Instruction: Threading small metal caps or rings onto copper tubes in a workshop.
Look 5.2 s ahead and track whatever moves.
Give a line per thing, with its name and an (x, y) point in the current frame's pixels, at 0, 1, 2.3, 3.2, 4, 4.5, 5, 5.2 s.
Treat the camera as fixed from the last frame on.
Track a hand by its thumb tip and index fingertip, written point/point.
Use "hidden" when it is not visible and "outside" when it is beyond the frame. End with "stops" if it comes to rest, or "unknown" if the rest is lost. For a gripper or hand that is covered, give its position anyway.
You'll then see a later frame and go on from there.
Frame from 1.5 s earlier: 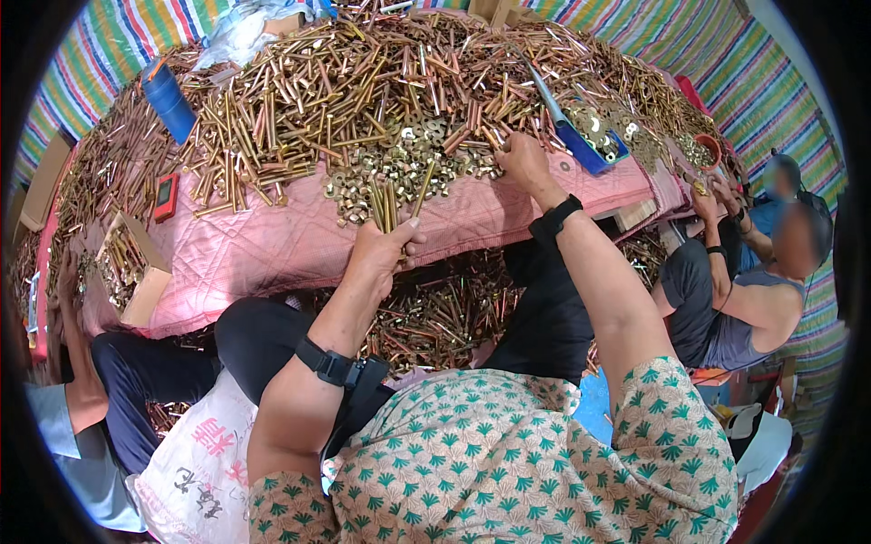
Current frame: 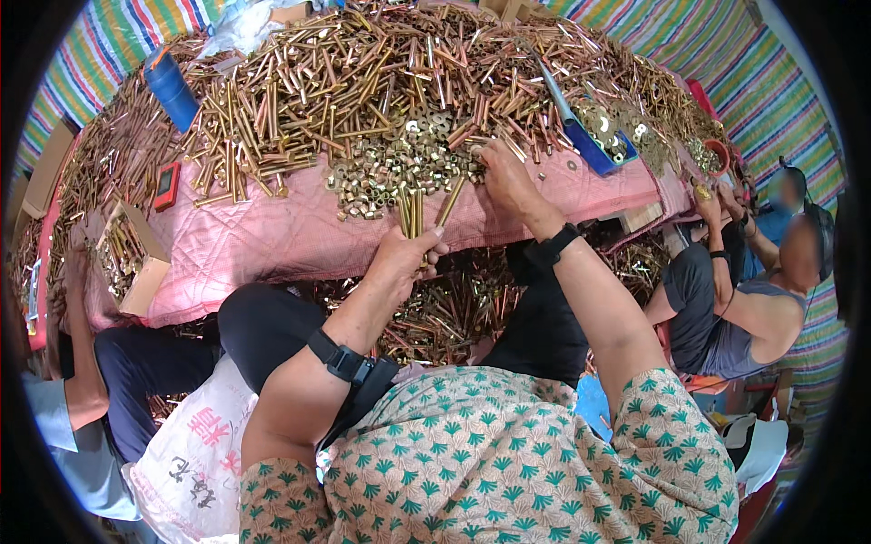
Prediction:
bunch of brass-colored bolts: (414, 216) (431, 207) (448, 210) (451, 213) (423, 199) (416, 196) (426, 198) (430, 197)
copper sleeve tube: hidden hidden (526, 168) (510, 186) (463, 193) (458, 188) (471, 190) (476, 193)
flat metal washer: hidden (492, 164) (493, 196) (495, 202) hidden hidden hidden hidden
small hex nut: hidden hidden hidden hidden hidden (474, 166) (485, 165) (491, 171)
left hand: (438, 230)/(436, 238) (457, 220)/(453, 225) (472, 229)/(468, 229) (474, 232)/(471, 235) (456, 207)/(456, 209) (449, 205)/(447, 202) (459, 210)/(458, 214) (462, 213)/(459, 214)
right hand: (492, 166)/(477, 155) (496, 169)/(502, 174) (539, 146)/(528, 146) (524, 159)/(515, 161) (483, 183)/(476, 183) (483, 183)/(478, 170) (491, 168)/(485, 159) (496, 174)/(490, 161)

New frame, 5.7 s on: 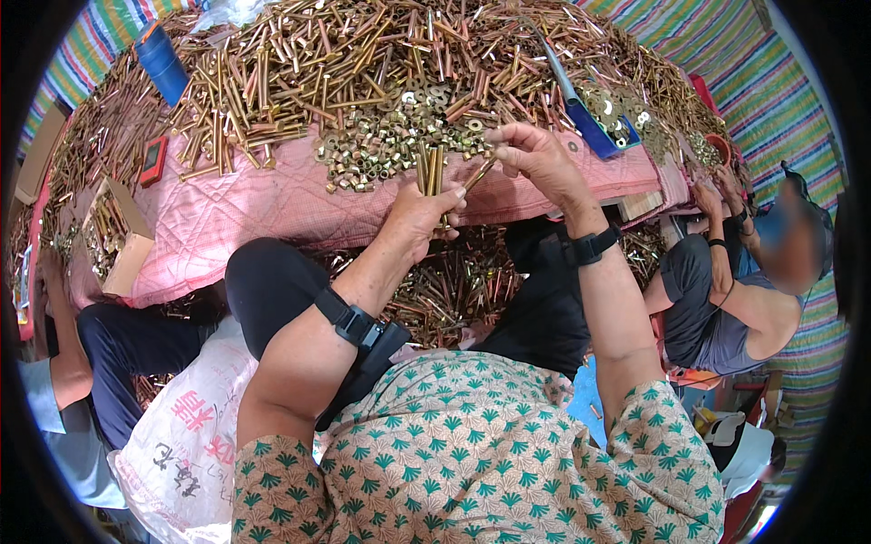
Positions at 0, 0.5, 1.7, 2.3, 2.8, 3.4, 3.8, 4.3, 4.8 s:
flat metal washer: hidden hidden hidden hidden hidden (480, 134) (474, 144) (471, 164) (476, 178)
left hand: (461, 190)/(458, 190) (465, 199)/(460, 201) (455, 175)/(449, 177) (450, 183)/(446, 179) (447, 185)/(444, 176) (464, 186)/(453, 174) (467, 190)/(454, 177) (465, 193)/(462, 167) (459, 197)/(453, 178)
right hand: (496, 150)/(495, 146) (502, 161)/(500, 157) (462, 110)/(458, 100) (483, 145)/(488, 138) (484, 129)/(495, 125) (486, 132)/(506, 140) (476, 150)/(492, 152) (508, 147)/(499, 137) (512, 164)/(502, 151)

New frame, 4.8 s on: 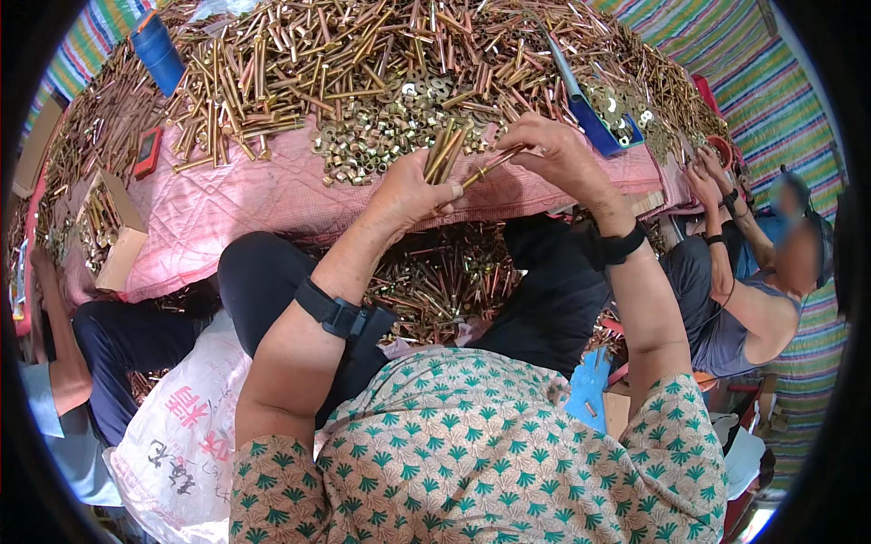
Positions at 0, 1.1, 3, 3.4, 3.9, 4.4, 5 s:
bunch of brass-colored bolts: (444, 155) (405, 149) (410, 160) hidden hidden hidden hidden
copper sleeve tube: (501, 159) (457, 142) hidden hidden hidden hidden hidden
left hand: (460, 191)/(454, 172) (439, 160)/(436, 156) (447, 182)/(458, 177) (450, 164)/(447, 161) (421, 175)/(418, 168) (436, 182)/(435, 178) (457, 190)/(452, 169)
right hand: (515, 159)/(505, 146) (524, 143)/(519, 143) (502, 146)/(494, 142) (516, 120)/(516, 125) (488, 122)/(485, 126) (494, 155)/(485, 150) (488, 182)/(482, 168)

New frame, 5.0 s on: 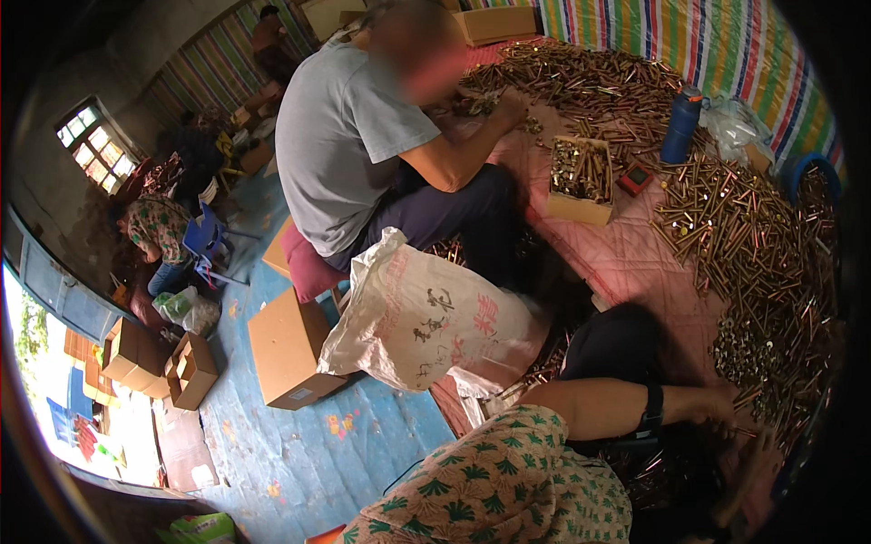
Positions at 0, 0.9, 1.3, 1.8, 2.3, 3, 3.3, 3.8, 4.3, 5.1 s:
left hand: (730, 424)/(737, 411) (730, 433)/(743, 413) (731, 435)/(738, 425) (732, 440)/(742, 426) (737, 417)/(734, 426) (734, 423)/(734, 417) (739, 427)/(739, 422) (737, 406)/(736, 403) (732, 413)/(733, 408) (734, 415)/(736, 411)
right hand: (739, 437)/(743, 426) (741, 479)/(743, 476) (740, 495)/(742, 495) (739, 495)/(742, 493) (739, 494)/(742, 491) (738, 494)/(739, 492) (736, 498)/(739, 494) (742, 480)/(742, 477) (772, 424)/(776, 419) (769, 407)/(772, 403)

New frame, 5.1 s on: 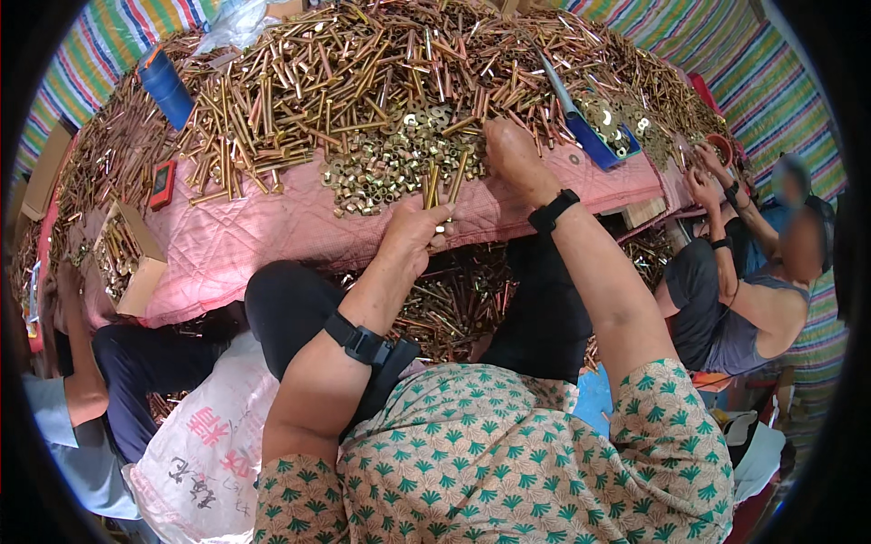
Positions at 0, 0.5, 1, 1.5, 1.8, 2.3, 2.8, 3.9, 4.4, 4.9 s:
bunch of brass-colored bolts: (434, 188) (446, 197) (459, 204) (446, 197) (450, 197) (450, 196) (461, 196) (427, 187) (432, 189) (447, 189)
copper sleeve tube: hidden hidden hidden hidden (506, 130) (511, 137) (500, 175) (462, 177) (466, 181) (488, 189)
flat metal washer: hidden (496, 171) (499, 171) (472, 189) (475, 191) (475, 191) (484, 195) hidden hidden hidden
small hex nut: hidden hidden hidden hidden hidden hidden hidden (486, 170) (500, 165) (512, 161)
left hand: (453, 206)/(452, 198) (462, 217)/(460, 211) (476, 229)/(474, 224) (467, 217)/(467, 211) (467, 216)/(465, 211) (468, 217)/(467, 210) (474, 219)/(472, 207) (451, 197)/(450, 193) (454, 202)/(453, 201) (471, 207)/(468, 206)
right hand: (493, 144)/(491, 139) (504, 178)/(504, 168) (504, 178)/(505, 178) (520, 166)/(521, 159) (516, 143)/(518, 136) (516, 132)/(512, 138) (515, 152)/(507, 156) (485, 176)/(491, 166) (503, 165)/(495, 157) (518, 161)/(510, 149)

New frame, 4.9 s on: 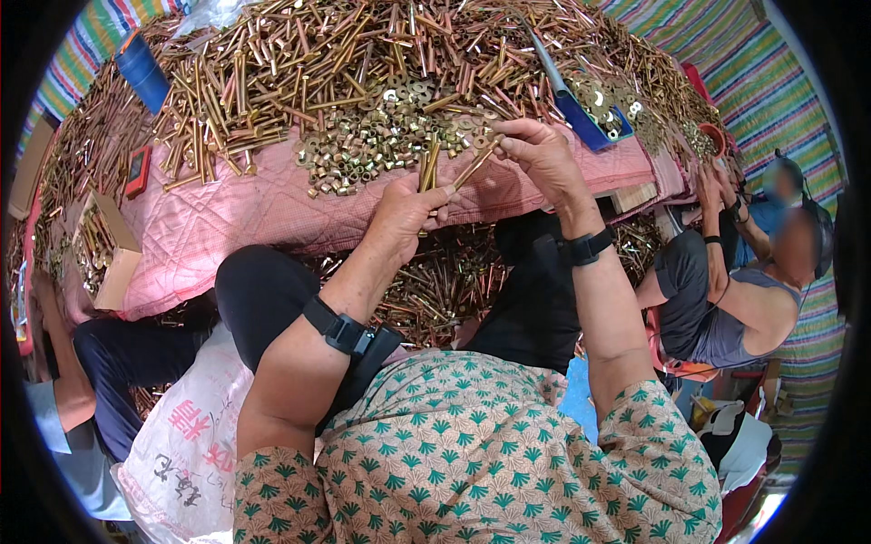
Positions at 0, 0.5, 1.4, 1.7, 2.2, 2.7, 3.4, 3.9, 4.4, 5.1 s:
bunch of brass-colored bolts: (429, 167) (432, 169) (440, 171) (438, 173) (439, 177) (441, 179) (431, 176) (445, 179) (435, 169) (438, 169)
copper sleeve tube: (472, 167) (474, 169) (479, 178) (477, 179) (478, 184) (481, 185) hidden hidden hidden hidden
small hex nut: (498, 139) (497, 144) (505, 155) (499, 159) (501, 163) (504, 165) hidden hidden hidden hidden
left hand: (453, 186)/(450, 185) (453, 190)/(452, 186) (457, 199)/(457, 194) (458, 199)/(455, 194) (458, 204)/(457, 200) (458, 205)/(458, 202) (445, 191)/(449, 192) (460, 198)/(458, 206) (452, 185)/(453, 185) (452, 183)/(449, 179)
right hand: (504, 139)/(496, 126) (500, 138)/(501, 142) (512, 148)/(504, 148) (504, 147)/(503, 152) (505, 154)/(504, 159) (511, 157)/(502, 156) (481, 142)/(487, 135) (470, 150)/(467, 146) (477, 135)/(473, 125) (497, 111)/(499, 101)

